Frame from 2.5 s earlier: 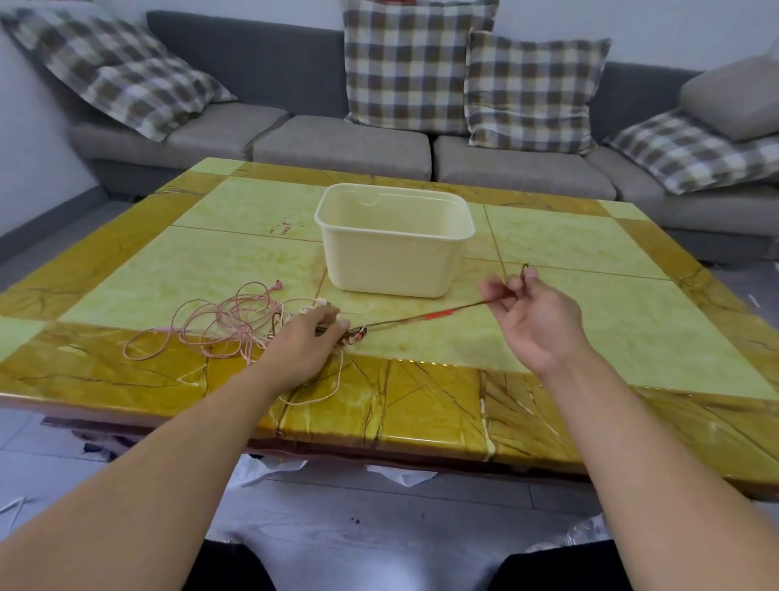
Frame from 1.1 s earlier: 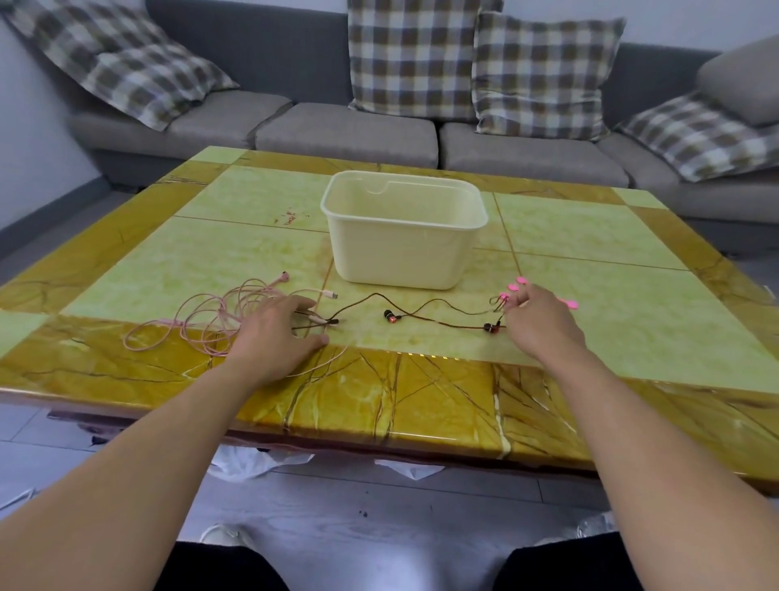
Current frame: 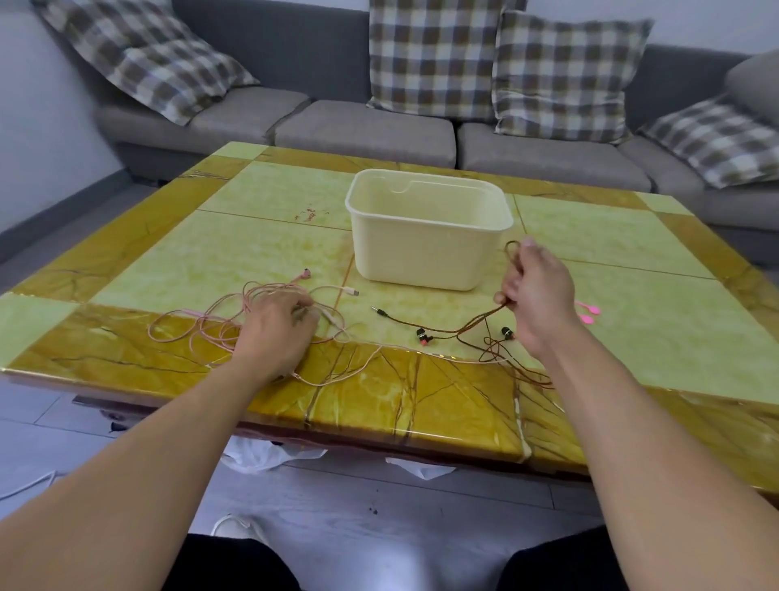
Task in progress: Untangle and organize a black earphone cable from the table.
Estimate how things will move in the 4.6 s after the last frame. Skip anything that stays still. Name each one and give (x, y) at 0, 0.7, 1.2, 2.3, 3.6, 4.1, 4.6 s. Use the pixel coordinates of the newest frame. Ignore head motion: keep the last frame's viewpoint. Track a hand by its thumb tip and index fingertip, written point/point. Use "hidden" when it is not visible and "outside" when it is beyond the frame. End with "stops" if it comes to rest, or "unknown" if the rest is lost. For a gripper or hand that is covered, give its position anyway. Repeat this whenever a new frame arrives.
dark red and black earphone cable: (469, 329) (439, 351) (494, 330) (479, 328) (498, 315) (496, 326) (470, 324)
pale pink earphone cable: (329, 341) (310, 321) (332, 320) (315, 321) stops
left hand: (311, 313)/(311, 305) (436, 361)/(420, 342) (325, 250)/(338, 259) (426, 321)/(434, 307) (438, 297)/(451, 284) (465, 291)/(463, 320) (444, 274)/(466, 289)
right hand: (528, 244)/(510, 258) (455, 353)/(465, 363) (539, 315)/(534, 324) (529, 349)/(542, 335) (556, 277)/(543, 245) (529, 310)/(532, 313) (468, 332)/(466, 331)

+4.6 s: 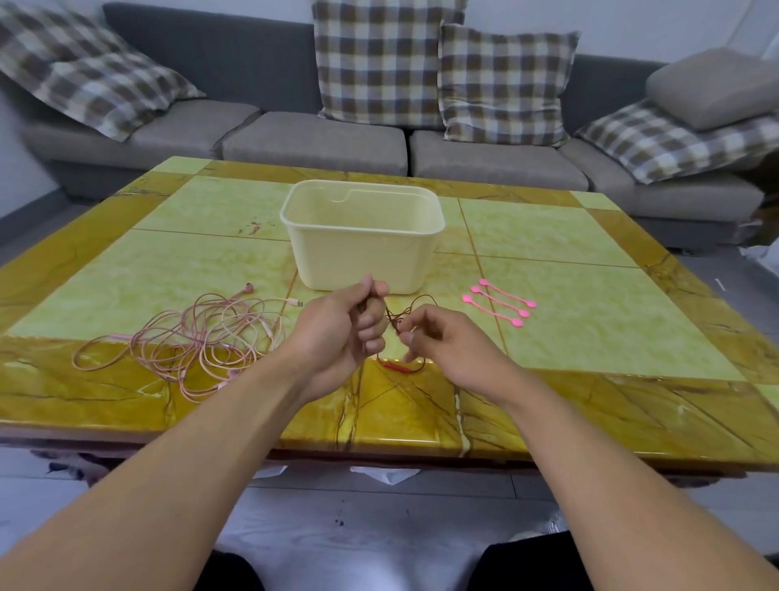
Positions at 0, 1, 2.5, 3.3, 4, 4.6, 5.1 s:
dark red and black earphone cable: (402, 327) (413, 332) (368, 363) (358, 315) (403, 360) (351, 308) (381, 306)
left hand: (371, 280)/(391, 293) (401, 306)/(434, 343) (352, 317)/(355, 271) (358, 282)/(382, 266) (397, 303)/(390, 332) (354, 290)/(374, 289) (373, 268)/(394, 287)
right hand: (403, 334)/(400, 333) (428, 287)/(423, 300) (365, 382)/(356, 388) (371, 346)/(362, 363) (397, 300)/(393, 306) (372, 336)/(367, 356) (398, 305)/(386, 319)

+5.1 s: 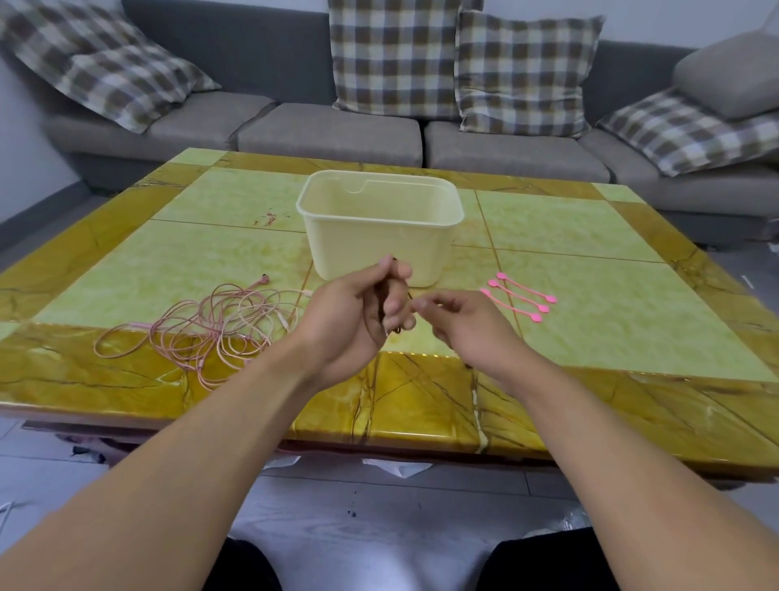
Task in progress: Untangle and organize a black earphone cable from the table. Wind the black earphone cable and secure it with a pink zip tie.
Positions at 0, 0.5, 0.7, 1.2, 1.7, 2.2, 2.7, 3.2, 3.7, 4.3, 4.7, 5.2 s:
dark red and black earphone cable: (399, 299) (376, 307) (392, 338) (405, 333) (401, 345) (407, 337) (427, 321) (462, 340) (458, 324) (445, 323) (434, 314) (435, 311)
pink cable tie: (511, 307) (511, 307) (511, 307) (511, 307) (511, 307) (511, 307) (511, 307) (511, 307) (511, 307) (506, 302) (503, 300) (493, 292)
left hand: (391, 259)/(414, 278) (377, 301)/(400, 310) (408, 306)/(408, 364) (403, 293)/(389, 328) (415, 304)/(400, 361) (400, 264)/(419, 303) (427, 282)/(432, 340) (452, 322)/(449, 360) (444, 301)/(451, 342) (439, 296)/(441, 337) (419, 297)/(423, 336) (420, 301)/(425, 334)
right hand: (415, 298)/(403, 312) (396, 343)/(393, 366) (412, 323)/(414, 342) (412, 320)/(402, 314) (414, 334)/(407, 323) (417, 319)/(415, 311) (438, 308)/(435, 305) (459, 350)/(460, 335) (461, 315)/(462, 319) (446, 310)/(450, 311) (507, 312)/(507, 306) (498, 291)/(491, 298)

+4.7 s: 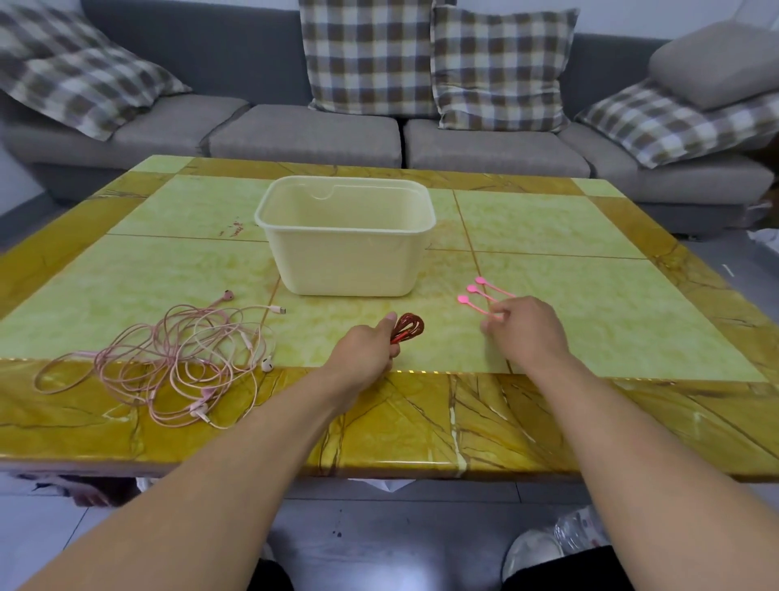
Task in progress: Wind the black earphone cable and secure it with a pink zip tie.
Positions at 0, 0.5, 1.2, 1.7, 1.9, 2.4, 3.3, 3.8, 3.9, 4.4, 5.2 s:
dark red and black earphone cable: (407, 328) (407, 326) (430, 333) (427, 295) (452, 310) (450, 382) (411, 324) (419, 297) (428, 300) (422, 318) (423, 362)
pink cable tie: (480, 310) (465, 305) (460, 351) (424, 319) (449, 339) (464, 366) (399, 315) (403, 296) (413, 300) (421, 312) (438, 350)
left hand: (391, 310)/(395, 353) (391, 315)/(396, 352) (405, 326)/(425, 355) (404, 287)/(423, 325) (439, 295)/(451, 333) (460, 351)/(447, 381) (410, 316)/(416, 310) (409, 286)/(416, 282) (418, 291)/(427, 286) (421, 309)/(431, 312) (429, 347)/(434, 343)
right hand: (486, 319)/(487, 313) (475, 299)/(468, 307) (425, 332)/(427, 343) (437, 328)/(434, 327) (452, 354)/(444, 352) (447, 345)/(447, 341) (412, 321)/(409, 319) (425, 308)/(421, 304) (430, 317)/(432, 303) (435, 322)/(427, 309) (437, 353)/(439, 345)

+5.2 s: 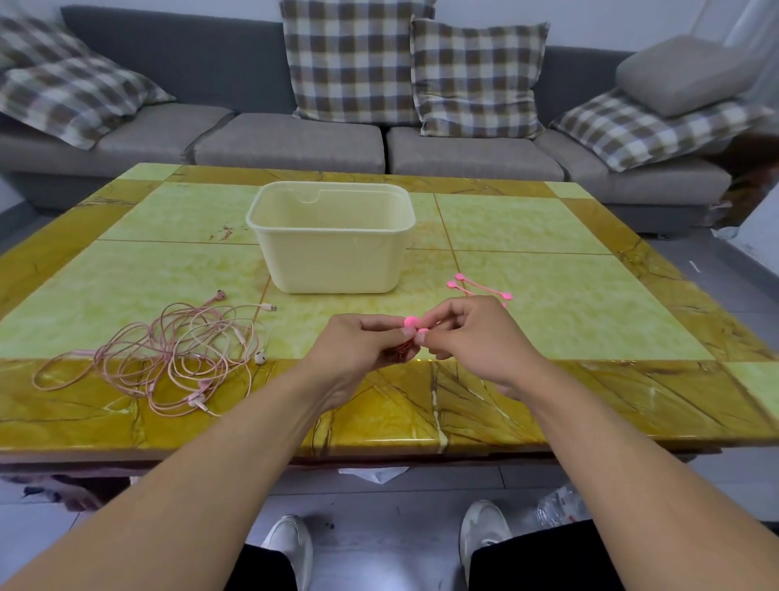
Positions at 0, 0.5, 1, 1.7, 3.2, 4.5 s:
dark red and black earphone cable: (405, 347) (398, 351) (397, 364) (404, 363) (412, 354) (391, 342)
pink cable tie: (414, 325) (408, 330) (409, 340) (415, 343) (412, 329) (390, 320)
left hand: (411, 333)/(416, 331) (410, 332)/(413, 339) (410, 348)/(413, 353) (400, 350)/(424, 351) (400, 334)/(396, 325) (388, 311)/(390, 326)
right hand: (418, 339)/(419, 331) (412, 350)/(406, 334) (405, 348)/(407, 340) (408, 348)/(409, 332) (408, 338)/(405, 332) (389, 325)/(405, 297)

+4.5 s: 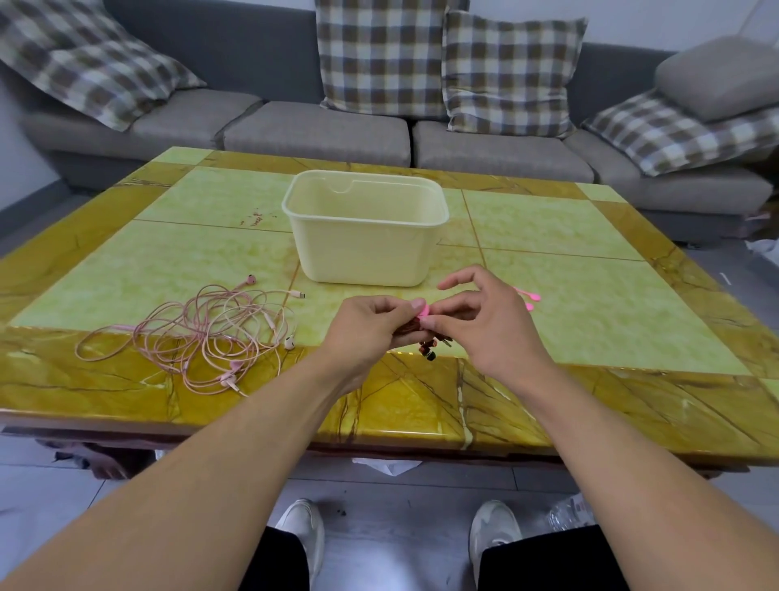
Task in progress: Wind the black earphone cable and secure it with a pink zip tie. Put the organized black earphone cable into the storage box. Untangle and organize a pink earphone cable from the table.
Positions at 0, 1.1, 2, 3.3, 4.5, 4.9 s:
dark red and black earphone cable: (422, 335) (394, 303) (404, 257) hidden hidden hidden
pink cable tie: (422, 313) hidden (395, 248) hidden hidden hidden
cream plastic storage box: (365, 228) (365, 228) (371, 248) (379, 233) stops
pink earphone cable: (192, 336) (192, 336) (192, 336) (192, 336) (178, 338) (247, 334)
pale pink earphone cable: (243, 333) (243, 333) (243, 333) (243, 333) (362, 299) (349, 337)
left hand: (421, 304)/(421, 319) (380, 265)/(371, 258) (361, 305)/(367, 304) (365, 239)/(368, 245) (254, 289)/(257, 285) (317, 311)/(298, 302)
right hand: (422, 318)/(440, 290) (393, 283)/(379, 289) (391, 251)/(396, 250) (409, 267)/(396, 255) (430, 261)/(422, 264) (413, 330)/(436, 323)

